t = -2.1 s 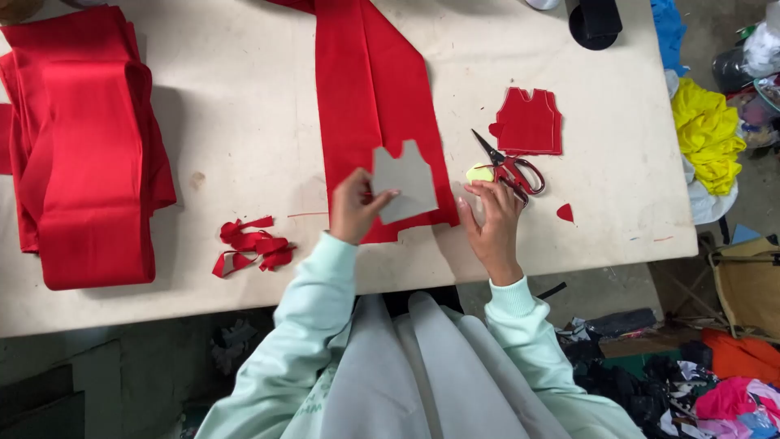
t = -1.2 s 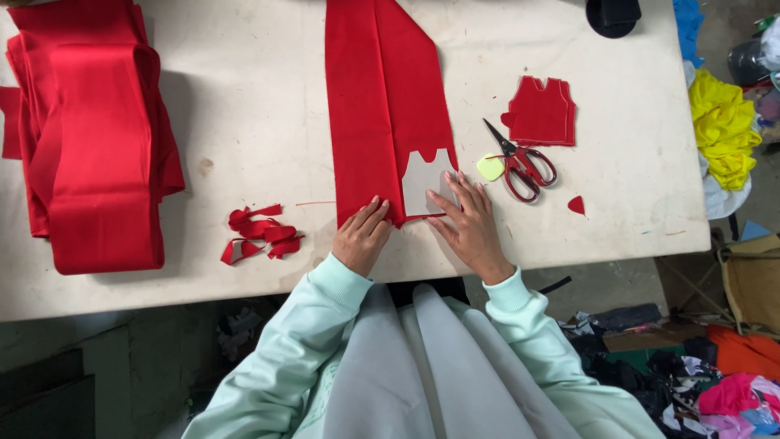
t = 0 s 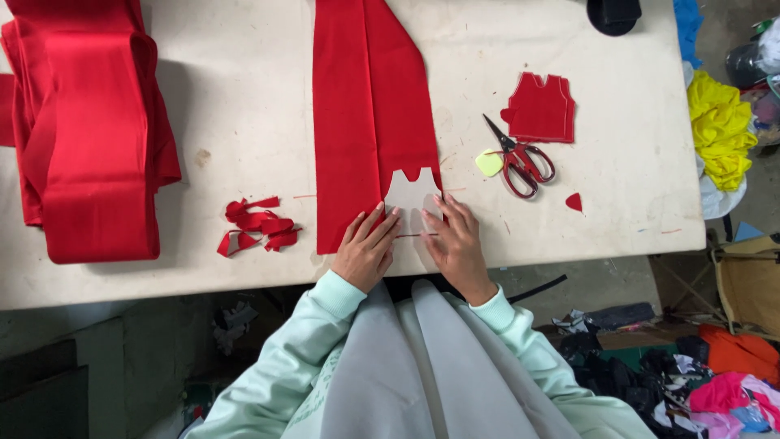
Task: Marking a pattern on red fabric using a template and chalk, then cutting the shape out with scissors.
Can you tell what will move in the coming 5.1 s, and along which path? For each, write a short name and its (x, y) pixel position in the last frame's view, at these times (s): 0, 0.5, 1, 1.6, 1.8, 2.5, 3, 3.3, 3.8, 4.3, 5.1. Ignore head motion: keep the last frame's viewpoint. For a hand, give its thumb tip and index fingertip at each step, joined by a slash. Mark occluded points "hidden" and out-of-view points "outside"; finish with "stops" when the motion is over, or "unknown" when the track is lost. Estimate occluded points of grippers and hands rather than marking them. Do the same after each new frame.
yellow tailor's chalk: (489, 162) (489, 162) (489, 162) (489, 162) (489, 162) (489, 162) (489, 162) (489, 162) (484, 163) (458, 171) (438, 161)
left hand: (389, 245)/(400, 223) (388, 232)/(401, 219) (396, 228)/(405, 212) (421, 255)/(424, 224) (422, 250)/(425, 224) (388, 220)/(405, 205) (414, 222)/(428, 204) (421, 222)/(432, 198) (420, 219)/(425, 195) (417, 212)/(424, 191) (429, 219)/(429, 190)
right hand: (421, 232)/(421, 211) (432, 229)/(424, 218) (426, 233)/(423, 219) (427, 232)/(426, 218) (441, 228)/(440, 211) (437, 226)/(435, 212) (435, 226)/(437, 211) (476, 183)/(486, 175) (478, 175)/(494, 152) (455, 170)/(460, 176) (436, 157)/(440, 172)

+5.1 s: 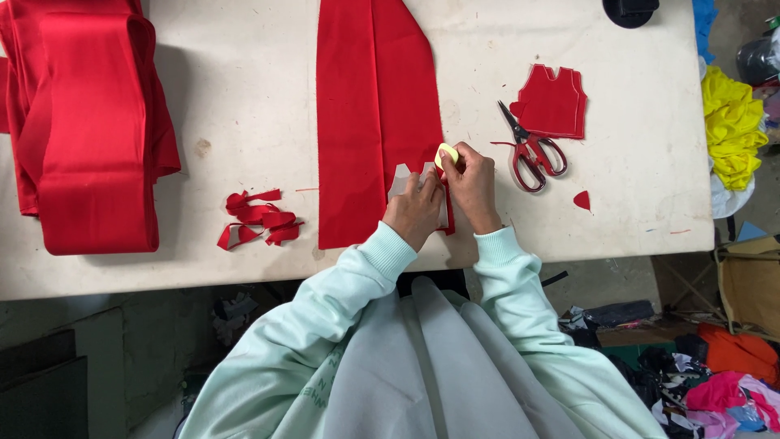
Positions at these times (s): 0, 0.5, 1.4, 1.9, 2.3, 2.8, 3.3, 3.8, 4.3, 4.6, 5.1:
yellow tailor's chalk: (446, 156) (445, 156) (444, 155) (445, 156) (444, 159) (445, 165) (446, 169) (446, 172) (448, 173) (450, 175) (455, 181)
right hand: (444, 151)/(447, 167) (442, 151)/(446, 166) (437, 152)/(445, 162) (438, 154)/(447, 166) (438, 158)/(448, 170) (439, 164)/(446, 175) (438, 170)/(449, 177) (440, 173)/(451, 180) (439, 175)/(451, 182) (444, 176)/(455, 184) (451, 180)/(456, 192)

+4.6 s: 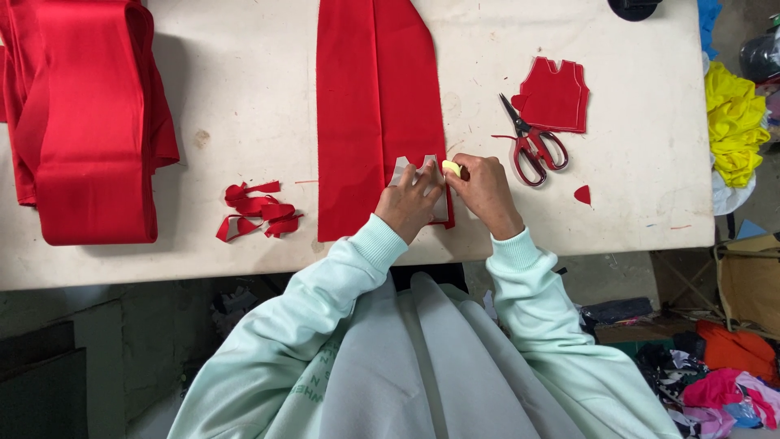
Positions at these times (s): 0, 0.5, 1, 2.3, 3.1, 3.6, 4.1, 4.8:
yellow tailor's chalk: (451, 168) (455, 175) (456, 181) (456, 203) (459, 204) (419, 145) (415, 147) (412, 148)
right hand: (445, 170)/(455, 178) (452, 175)/(456, 186) (451, 180)/(456, 193) (451, 203)/(457, 217) (451, 205)/(461, 217) (416, 144)/(421, 154) (410, 146)/(417, 155) (404, 148)/(416, 156)

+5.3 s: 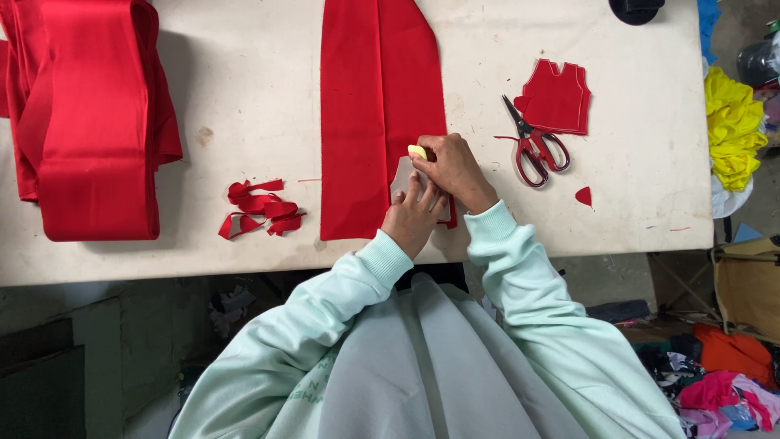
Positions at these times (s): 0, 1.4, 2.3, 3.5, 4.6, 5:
yellow tailor's chalk: (417, 152) (419, 152) (417, 159) (422, 153) (434, 145) (430, 146)
right hand: (408, 156)/(421, 161) (422, 156)/(428, 161) (423, 164)/(421, 161) (429, 156)/(421, 149) (442, 152)/(440, 146) (437, 151)/(434, 146)

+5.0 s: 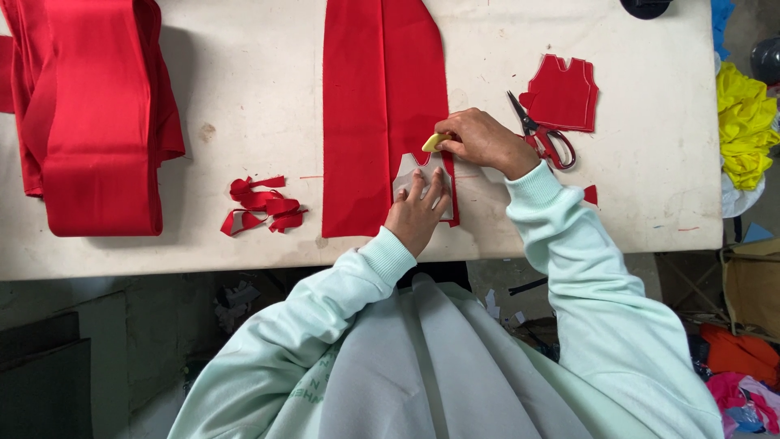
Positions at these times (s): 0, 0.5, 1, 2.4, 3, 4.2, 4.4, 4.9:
yellow tailor's chalk: (433, 143) (432, 149) (432, 149) (423, 158) (420, 145) (408, 114) (404, 123) (396, 129)
left hand: (414, 198)/(438, 182) (415, 201)/(438, 183) (415, 205)/(437, 184) (417, 216)/(444, 190) (417, 216)/(442, 188) (412, 202)/(438, 182) (412, 200)/(438, 181) (413, 194)/(435, 177)
right hand: (440, 148)/(436, 142) (442, 145)/(435, 144) (442, 144)/(435, 148) (435, 162)/(426, 159) (426, 157)/(428, 155) (410, 97)/(415, 125) (405, 113)/(410, 132) (401, 114)/(403, 136)

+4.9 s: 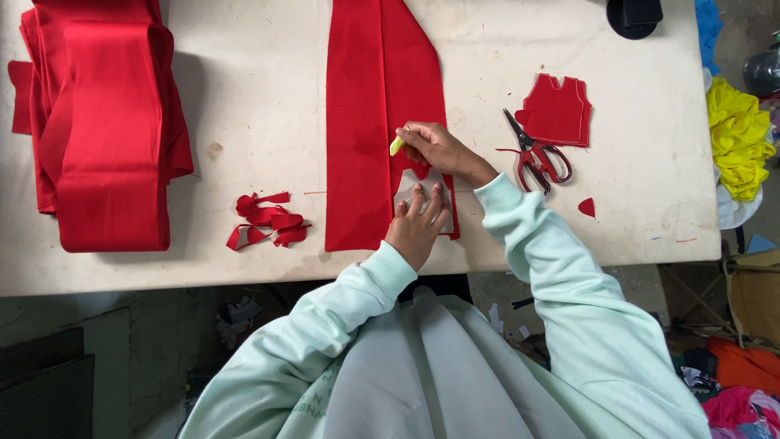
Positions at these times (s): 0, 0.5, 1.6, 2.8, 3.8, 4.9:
yellow tailor's chalk: (396, 145) (393, 153) (390, 189) (395, 184) (396, 167) (402, 163)
left hand: (413, 208)/(435, 192) (411, 220)/(437, 200) (412, 241)/(440, 212) (404, 214)/(432, 194) (419, 228)/(444, 205) (417, 228)/(439, 205)
right hand: (400, 131)/(403, 152) (395, 140)/(402, 159) (381, 191)/(392, 194) (391, 189)/(396, 189) (391, 171)/(400, 170) (398, 165)/(397, 163)

